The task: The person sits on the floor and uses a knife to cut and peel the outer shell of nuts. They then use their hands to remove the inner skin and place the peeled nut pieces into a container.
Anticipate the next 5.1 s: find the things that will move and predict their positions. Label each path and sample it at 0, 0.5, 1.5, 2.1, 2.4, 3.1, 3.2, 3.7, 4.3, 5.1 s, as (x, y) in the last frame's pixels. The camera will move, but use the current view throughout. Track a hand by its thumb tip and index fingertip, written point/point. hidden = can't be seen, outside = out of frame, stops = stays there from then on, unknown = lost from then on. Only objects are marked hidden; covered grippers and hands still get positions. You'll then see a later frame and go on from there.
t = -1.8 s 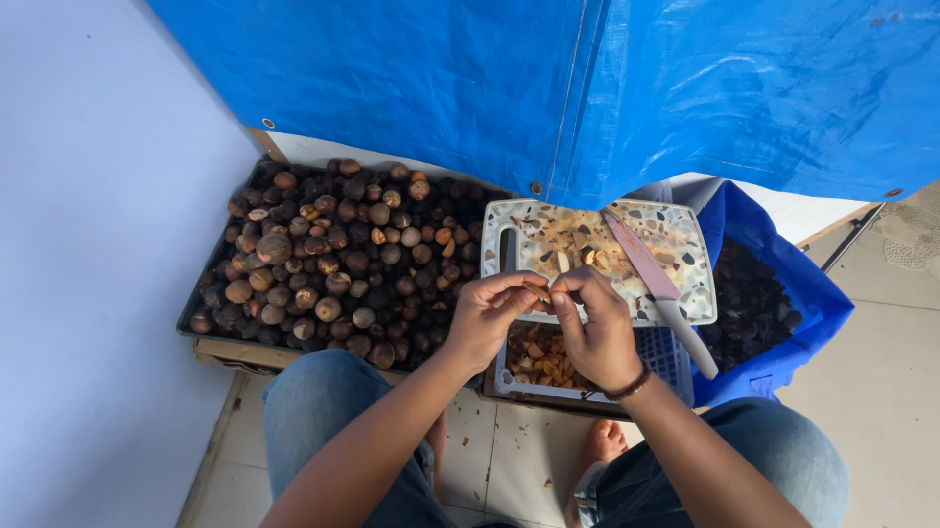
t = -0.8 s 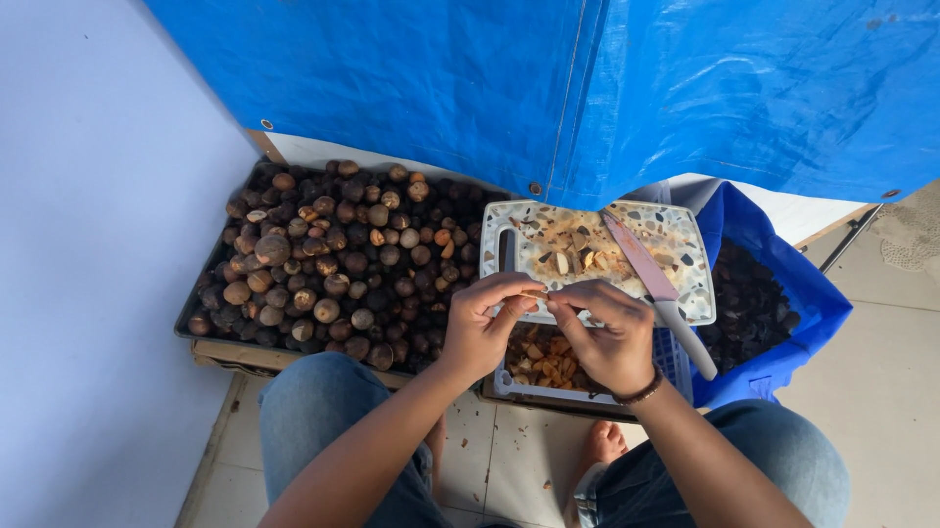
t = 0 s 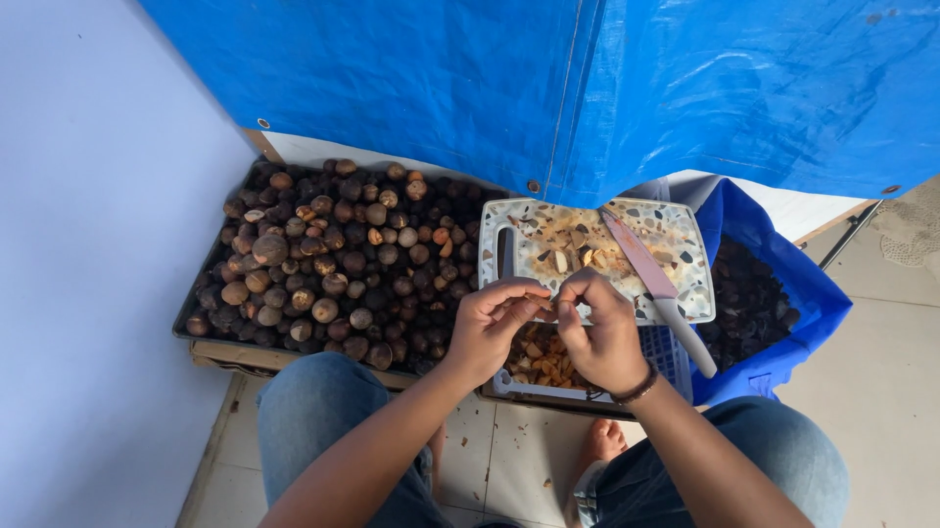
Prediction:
pale nut piece with brown skin: (545, 304) (536, 298) (543, 308) (545, 325) (544, 323) (544, 319) (544, 320) (541, 329) (552, 325) (532, 306)
left hand: (541, 298)/(551, 289) (530, 296)/(540, 288) (535, 309)/(536, 299) (536, 310)/(543, 320) (539, 313)/(545, 321) (535, 317)/(542, 312) (537, 315)/(545, 309) (541, 319)/(548, 311) (555, 326)/(562, 318) (527, 310)/(539, 282)
right hand: (565, 295)/(564, 309) (553, 298)/(548, 297) (573, 305)/(562, 311) (558, 320)/(559, 316) (558, 313)/(559, 315) (547, 319)/(545, 307) (550, 320)/(545, 311) (556, 331)/(547, 329) (582, 310)/(568, 325) (554, 333)/(553, 307)

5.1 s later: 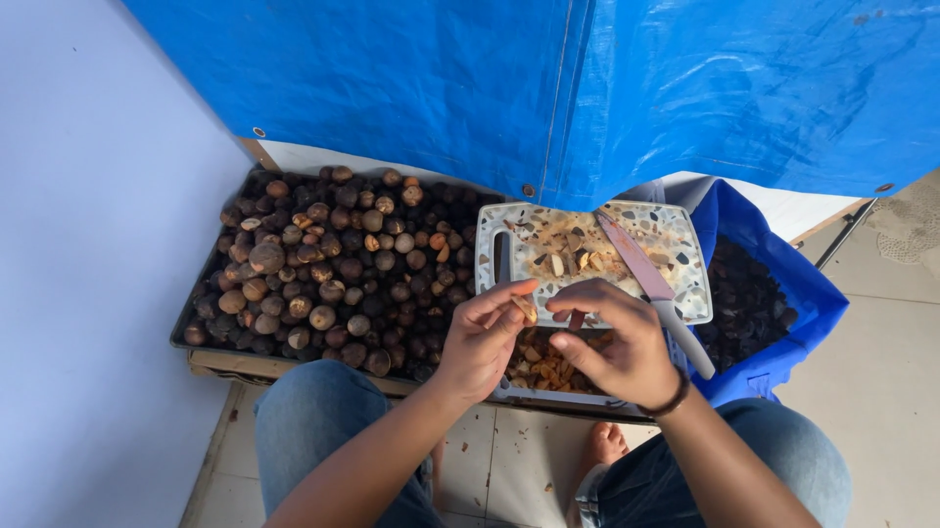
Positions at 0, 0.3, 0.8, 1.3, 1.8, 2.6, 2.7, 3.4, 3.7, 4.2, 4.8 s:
pale nut piece with brown skin: (526, 308) (543, 317) (546, 320) (528, 310) (534, 318) (529, 322) (530, 325) (541, 324) (542, 321) (547, 333) (547, 321)
left hand: (521, 312)/(533, 284) (539, 321)/(549, 295) (538, 317)/(551, 297) (524, 311)/(537, 293) (532, 321)/(544, 309) (533, 321)/(533, 305) (530, 324)/(530, 309) (545, 328)/(539, 304) (543, 328)/(537, 311) (556, 338)/(548, 325) (548, 327)/(544, 313)
right hand: (547, 334)/(546, 308) (547, 325)/(545, 320) (570, 303)/(557, 320) (576, 303)/(555, 300) (549, 323)/(545, 322) (551, 324)/(547, 313) (530, 339)/(542, 312) (546, 326)/(546, 314) (547, 322)/(542, 310) (554, 333)/(550, 324) (565, 310)/(550, 311)

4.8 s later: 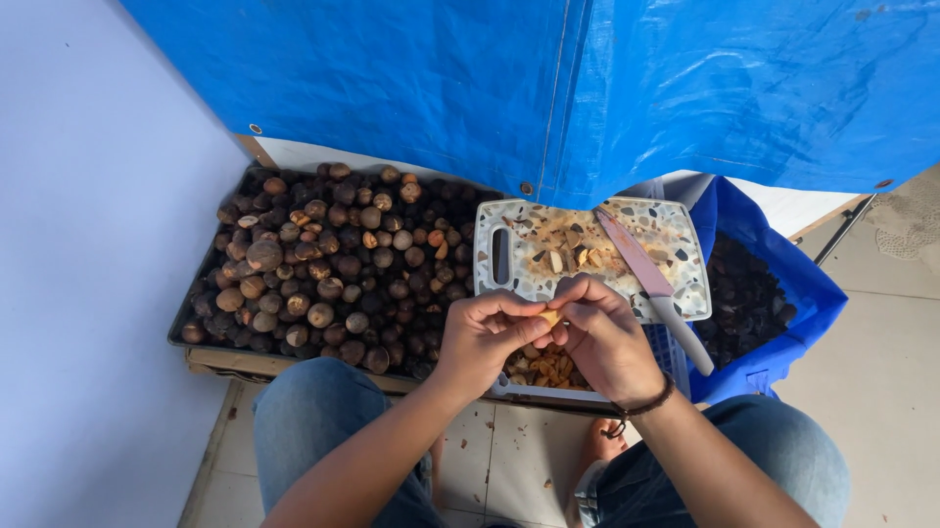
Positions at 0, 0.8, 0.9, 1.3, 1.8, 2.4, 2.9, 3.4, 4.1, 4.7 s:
pale nut piece with brown skin: (548, 317) (540, 316) (540, 315) (546, 314) (542, 315) (539, 339) (535, 351) (535, 351) (535, 323) (531, 321)
left hand: (549, 324)/(545, 309) (546, 327)/(538, 305) (543, 325)/(537, 296) (539, 317)/(539, 300) (549, 327)/(540, 308) (556, 347)/(543, 324) (535, 357)/(538, 336) (536, 359)/(537, 339) (532, 325)/(529, 315) (521, 317)/(535, 324)
right hand: (566, 306)/(551, 308) (542, 334)/(538, 312) (542, 334)/(540, 311) (538, 333)/(544, 303) (542, 328)/(544, 305) (561, 333)/(551, 340) (567, 343)/(564, 357) (566, 344)/(563, 359) (538, 329)/(539, 315) (531, 327)/(529, 328)

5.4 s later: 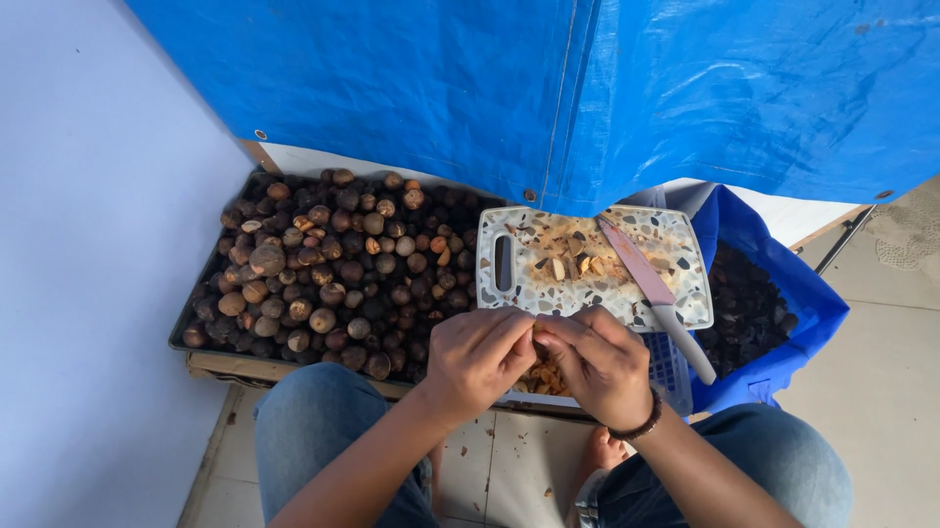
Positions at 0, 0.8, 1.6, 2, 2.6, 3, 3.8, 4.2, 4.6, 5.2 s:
left hand: (527, 325)/(537, 321) (528, 329)/(532, 330) (521, 329)/(524, 336) (526, 328)/(532, 332) (523, 325)/(524, 336) (527, 325)/(536, 320) (489, 285)/(494, 283) (483, 279)/(487, 276) stops
right hand: (538, 329)/(535, 322) (537, 332)/(535, 323) (548, 350)/(540, 335) (548, 342)/(539, 332) (546, 341)/(539, 333) (547, 339)/(546, 330) (603, 309)/(591, 310) (597, 326)/(586, 328) (590, 325)/(595, 331) (617, 302)/(610, 290)

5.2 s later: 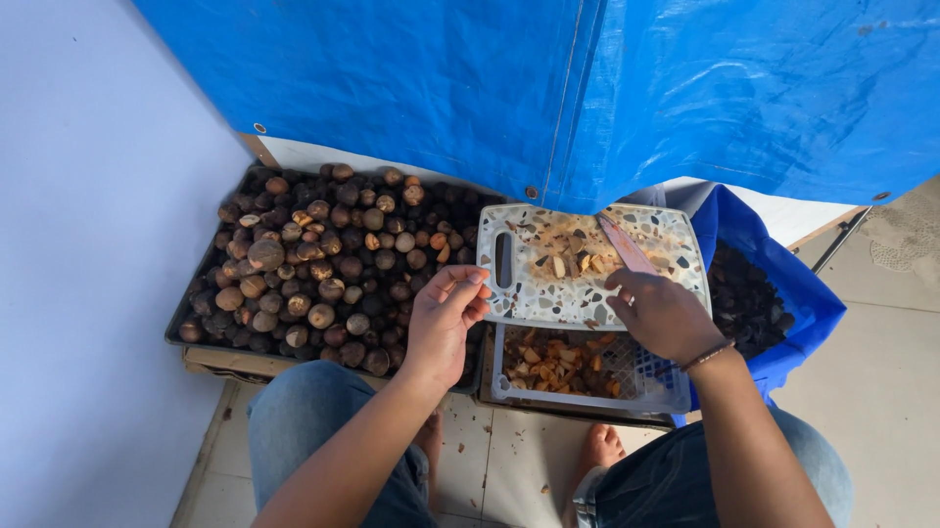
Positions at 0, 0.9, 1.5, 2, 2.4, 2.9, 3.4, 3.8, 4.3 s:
pale nut wedge with brown skin: (558, 265) (547, 298) (539, 320) (538, 328) (521, 304) (523, 305) (518, 303) (518, 298) (535, 308)
left hand: (482, 278)/(486, 275) (479, 275)/(484, 274) (543, 331)/(542, 284) (544, 331)/(543, 308) (515, 306)/(507, 281) (527, 310)/(525, 282) (530, 310)/(526, 283) (523, 308)/(512, 292) (536, 318)/(519, 321)
right hand: (617, 300)/(610, 289) (562, 275)/(550, 263) (547, 320)/(531, 308) (549, 318)/(530, 321) (527, 322)/(531, 292) (533, 315)/(527, 291) (540, 305)/(535, 308) (543, 311)/(535, 314) (532, 325)/(545, 303)

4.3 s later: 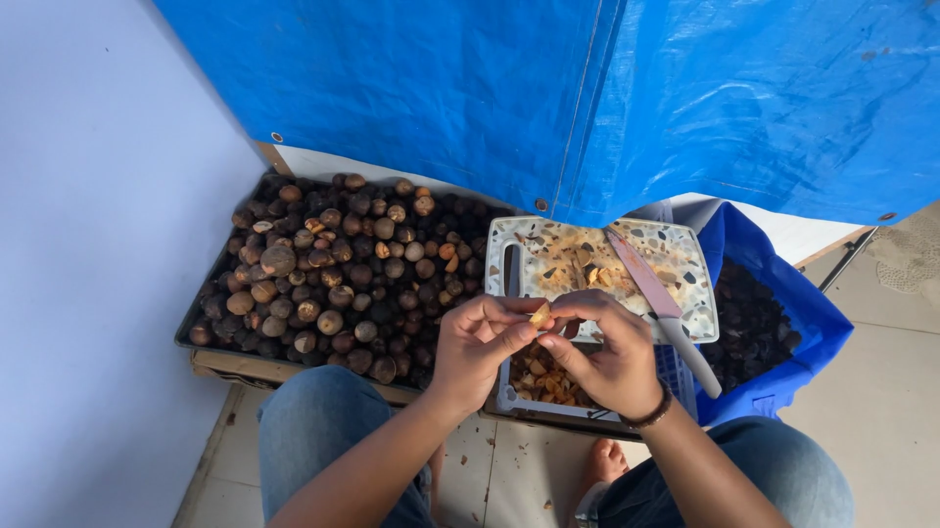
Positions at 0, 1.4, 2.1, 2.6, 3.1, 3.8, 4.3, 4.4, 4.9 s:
pale nut wedge with brown skin: (540, 315) (537, 320) (550, 324) (540, 322) (552, 330) (542, 328) (551, 313) (555, 310) (575, 299)
left hand: (541, 325)/(524, 327) (537, 327)/(523, 315) (540, 330)/(531, 315) (536, 324)/(536, 308) (543, 330)/(537, 314) (539, 334)/(525, 320) (544, 330)/(529, 317) (542, 322)/(527, 311) (539, 320)/(545, 314)
right hand: (537, 331)/(550, 309) (547, 324)/(541, 321) (579, 304)/(567, 308) (550, 325)/(551, 322) (573, 317)/(564, 322) (542, 338)/(547, 320) (568, 308)/(549, 306) (573, 304)/(549, 307) (591, 304)/(572, 283)

